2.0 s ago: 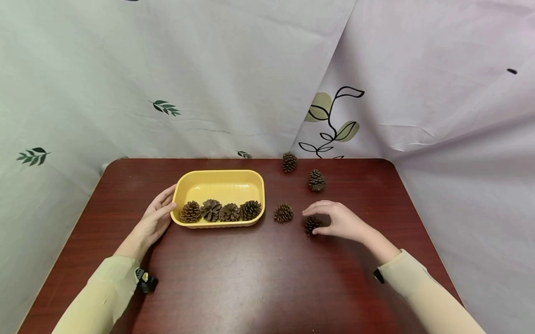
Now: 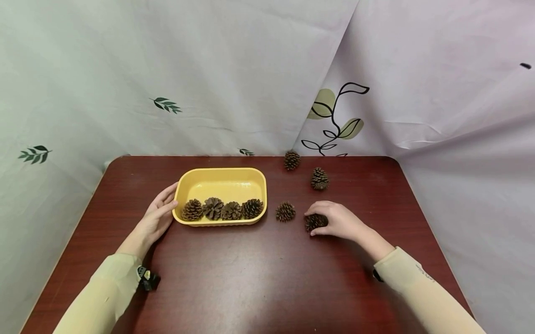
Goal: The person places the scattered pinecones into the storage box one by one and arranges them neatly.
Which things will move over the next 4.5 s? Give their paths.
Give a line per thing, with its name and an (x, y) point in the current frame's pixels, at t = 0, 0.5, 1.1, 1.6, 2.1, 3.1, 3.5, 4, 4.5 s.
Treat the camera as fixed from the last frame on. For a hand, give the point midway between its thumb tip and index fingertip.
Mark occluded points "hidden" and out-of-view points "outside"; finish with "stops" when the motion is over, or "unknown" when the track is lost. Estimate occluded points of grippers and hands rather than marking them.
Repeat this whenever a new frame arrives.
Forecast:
brown pinecone: (315, 222) (315, 220) (300, 203) (276, 189) (253, 181) (213, 181) (206, 184) (198, 187) (200, 188)
right hand: (305, 227) (304, 223) (288, 205) (266, 189) (242, 180) (201, 177) (194, 181) (186, 185) (186, 185)

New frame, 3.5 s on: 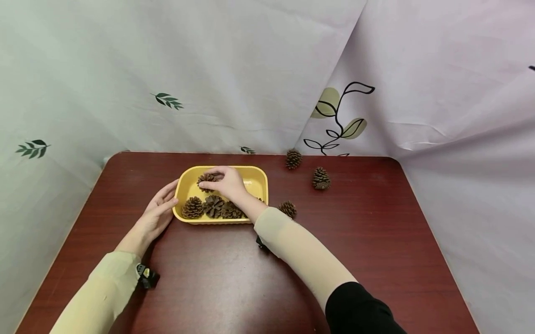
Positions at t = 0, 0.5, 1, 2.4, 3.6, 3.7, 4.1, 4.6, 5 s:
brown pinecone: (207, 182) (200, 185) (201, 186) (198, 192) stops
right hand: (195, 179) (187, 183) (187, 183) (200, 177) (272, 190) (276, 194) (280, 206) (278, 214) (277, 218)

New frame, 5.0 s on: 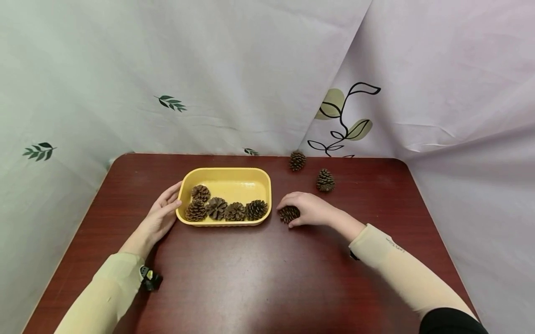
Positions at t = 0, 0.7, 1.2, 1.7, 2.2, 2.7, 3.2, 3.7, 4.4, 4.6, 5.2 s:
brown pinecone: (289, 214) (289, 210) (292, 203) (286, 192) (270, 183) (248, 181) (232, 181) (222, 183) (217, 187) stops
right hand: (280, 220) (281, 214) (284, 205) (279, 192) (261, 184) (237, 182) (222, 182) (210, 186) (205, 188) (205, 188) (207, 184)

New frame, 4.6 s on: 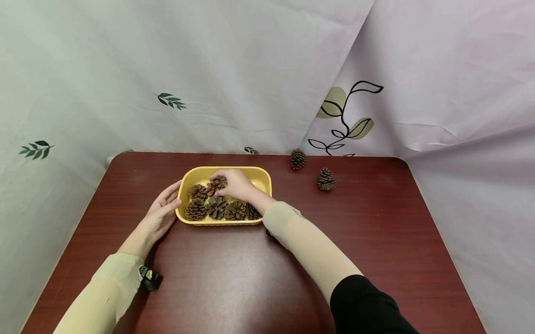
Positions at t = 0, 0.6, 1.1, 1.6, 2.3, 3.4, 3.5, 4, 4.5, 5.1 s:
right hand: (205, 187) (206, 183) (218, 177) (240, 168) (275, 162) (292, 158) (292, 158) (293, 159) (296, 158) (299, 155)

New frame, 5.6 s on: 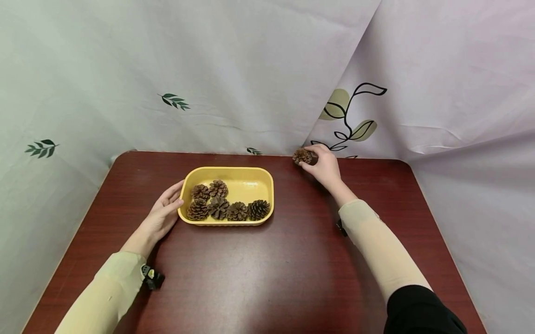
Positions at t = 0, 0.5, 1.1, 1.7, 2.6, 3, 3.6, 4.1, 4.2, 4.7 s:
brown pinecone: (304, 157) (290, 158) (268, 165) (247, 178) (237, 189) (235, 191) stops
right hand: (299, 155) (287, 156) (267, 164) (244, 177) (232, 188) (229, 190) (230, 188) (244, 178) (249, 176) (273, 170)

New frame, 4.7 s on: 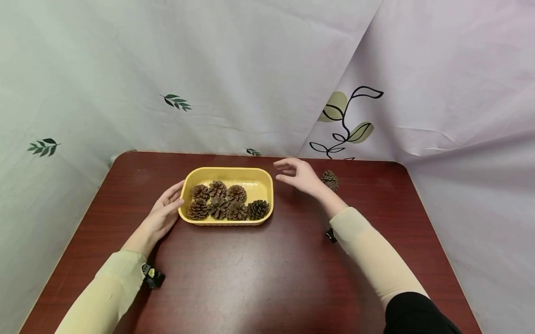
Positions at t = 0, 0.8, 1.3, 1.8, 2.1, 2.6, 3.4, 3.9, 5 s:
brown pinecone: (330, 180) (330, 180) (330, 180) (330, 180) (329, 182) (329, 183) (327, 181) (313, 178) (276, 178)
right hand: (272, 171) (308, 166) (323, 165) (329, 168) (329, 170) (325, 175) (324, 172) (310, 169) (269, 171)

